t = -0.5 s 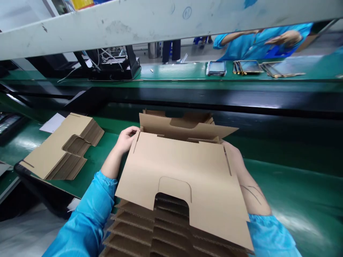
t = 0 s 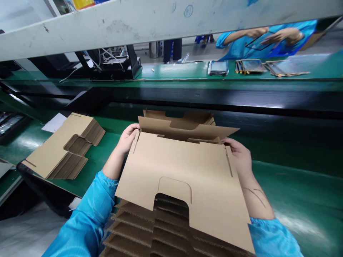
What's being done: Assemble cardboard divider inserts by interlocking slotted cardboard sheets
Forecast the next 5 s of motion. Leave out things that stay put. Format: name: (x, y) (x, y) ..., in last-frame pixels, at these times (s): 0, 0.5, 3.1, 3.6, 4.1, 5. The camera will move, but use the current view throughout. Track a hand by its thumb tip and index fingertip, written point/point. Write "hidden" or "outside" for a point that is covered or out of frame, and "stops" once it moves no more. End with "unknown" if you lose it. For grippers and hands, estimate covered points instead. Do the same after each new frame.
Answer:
slotted cardboard sheet: (183, 131) (179, 137) hidden hidden hidden hidden
slotted cardboard sheet: (180, 173) (180, 173) (181, 124) (180, 128) (178, 133) hidden
left hand: (138, 129)/(140, 129) (143, 136)/(140, 137) (138, 126)/(138, 127) unknown
right hand: (217, 143)/(217, 143) (215, 148)/(215, 151) (220, 140)/(217, 139) unknown

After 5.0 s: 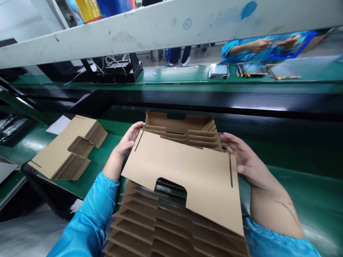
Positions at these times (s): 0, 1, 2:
slotted cardboard sheet: (180, 166) (181, 144) (183, 125)
left hand: (133, 142)/(142, 124) (135, 138)/(132, 136) (131, 137)/(140, 121)
right hand: (233, 166)/(222, 136) (242, 146)/(234, 158) (242, 156)/(228, 131)

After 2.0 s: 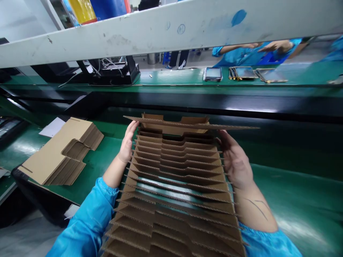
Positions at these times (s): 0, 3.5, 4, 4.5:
cardboard divider grid assembly: (173, 184) hidden (165, 190) (160, 201)
slotted cardboard sheet: hidden (60, 140) (59, 135) (158, 148)
left hand: (128, 140)/(137, 123) (62, 150)/(53, 133) (58, 146)/(49, 130) (136, 170)/(154, 136)

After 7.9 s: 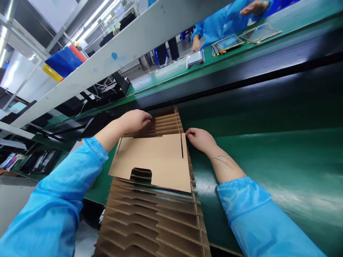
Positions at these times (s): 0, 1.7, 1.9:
cardboard divider grid assembly: (153, 194) (153, 181) (153, 180)
slotted cardboard sheet: (150, 158) (148, 104) (152, 108)
left hand: (149, 124)/(153, 123) (137, 110)/(143, 101) (139, 114)/(146, 110)

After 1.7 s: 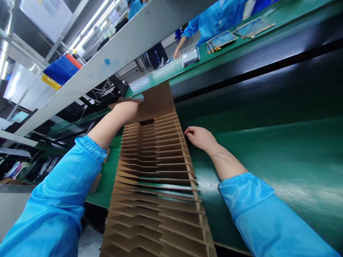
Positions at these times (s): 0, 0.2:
left hand: (136, 112)/(141, 103) (138, 116)/(145, 111)

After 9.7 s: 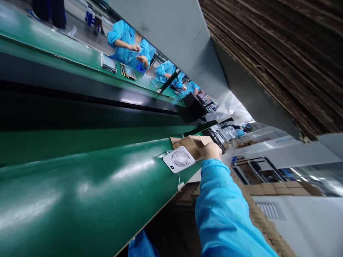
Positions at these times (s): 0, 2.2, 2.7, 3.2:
long slotted cardboard strip: (201, 141) hidden hidden (182, 126)

